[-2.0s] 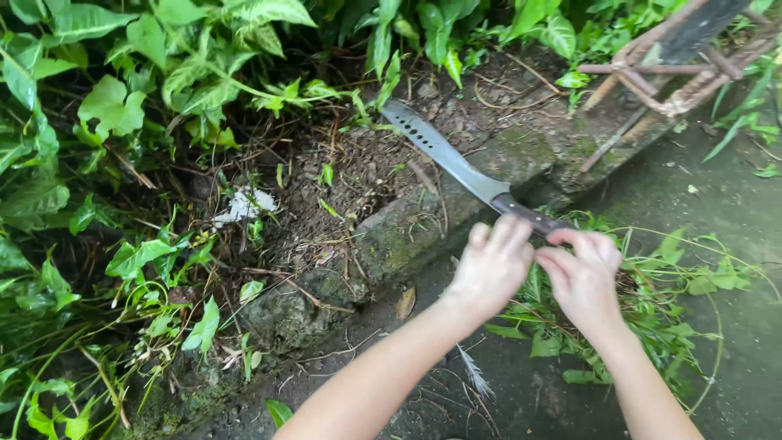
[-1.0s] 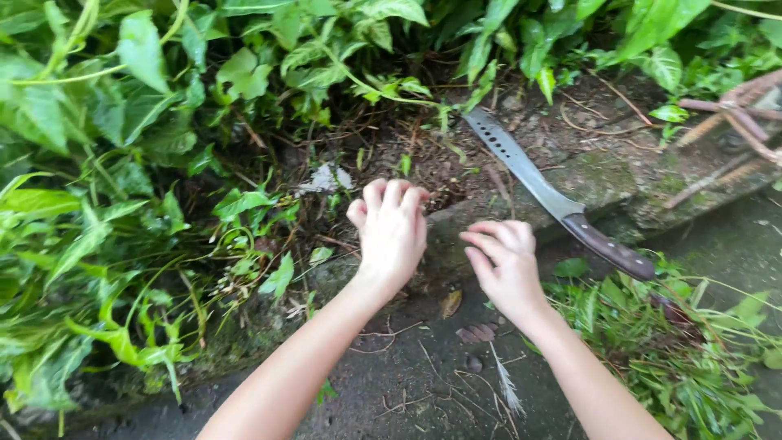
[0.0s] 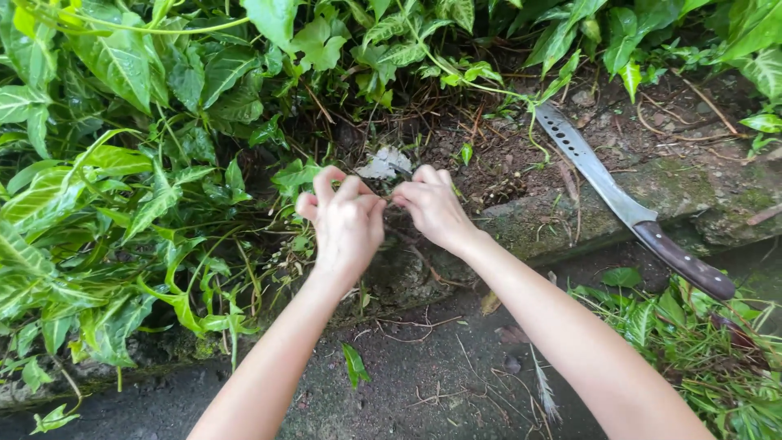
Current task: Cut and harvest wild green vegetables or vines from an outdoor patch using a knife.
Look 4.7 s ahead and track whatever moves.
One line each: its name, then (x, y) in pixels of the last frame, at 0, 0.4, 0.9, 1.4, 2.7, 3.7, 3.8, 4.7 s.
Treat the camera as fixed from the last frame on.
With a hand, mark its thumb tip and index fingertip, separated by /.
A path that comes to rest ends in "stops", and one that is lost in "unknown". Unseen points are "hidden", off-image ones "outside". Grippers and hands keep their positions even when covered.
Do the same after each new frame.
small leafy weed sprig: (384, 199) (537, 264) (768, 385) hidden hidden hidden hidden hidden
left hand: (379, 204)/(375, 208) (549, 239)/(544, 238) (732, 394)/(755, 376) (561, 284)/(570, 265) (637, 355)/(658, 342) (586, 262)/(591, 247) (577, 256)/(583, 241) (680, 370)/(727, 360)
right hand: (399, 203)/(398, 202) (560, 234)/(557, 230) (781, 409)/(777, 396) (740, 375)/(728, 348) (705, 379)/(715, 377) (594, 245)/(596, 263) (576, 244)/(580, 261) outside

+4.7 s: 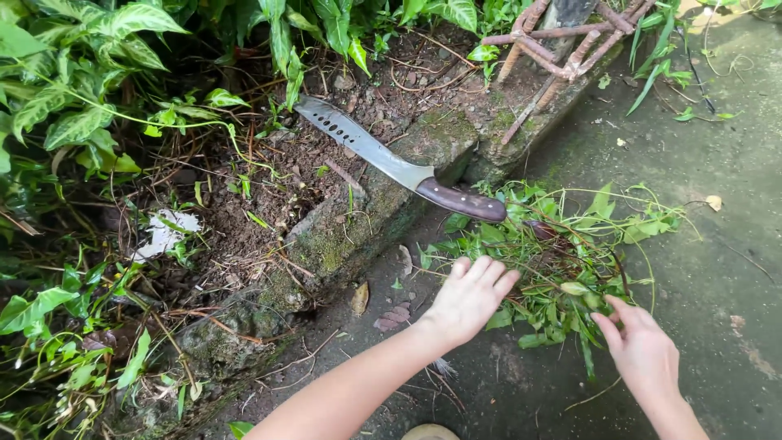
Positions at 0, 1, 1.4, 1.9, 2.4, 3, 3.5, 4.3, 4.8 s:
left hand: (488, 295)/(513, 269) (283, 151)/(279, 151) (286, 137)/(279, 138) (462, 269)/(460, 257) (350, 212)/(337, 206) (352, 218)/(344, 215) (417, 283)/(414, 270) (289, 289)/(282, 282) (219, 249)/(211, 248)
right hand: (598, 319)/(608, 301) (325, 135)/(316, 129) (298, 144)/(296, 134) (514, 275)/(516, 264) (397, 231)/(394, 217) (361, 214)/(352, 201) (545, 295)/(543, 275) (356, 296)/(354, 284) (238, 256)/(234, 247)

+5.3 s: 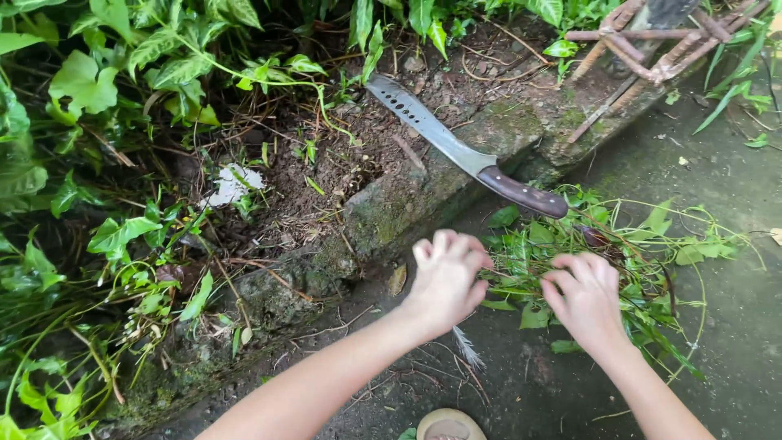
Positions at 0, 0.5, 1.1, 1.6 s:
short green stem piece: (314, 186) (314, 186) (276, 182) (239, 179)
left hand: (482, 286)/(486, 265) (437, 246)/(437, 240) (278, 226)/(281, 210) (292, 229)/(291, 208)
right hand: (546, 287)/(551, 280) (444, 249)/(444, 236) (298, 231)/(302, 217) (301, 218)/(303, 223)

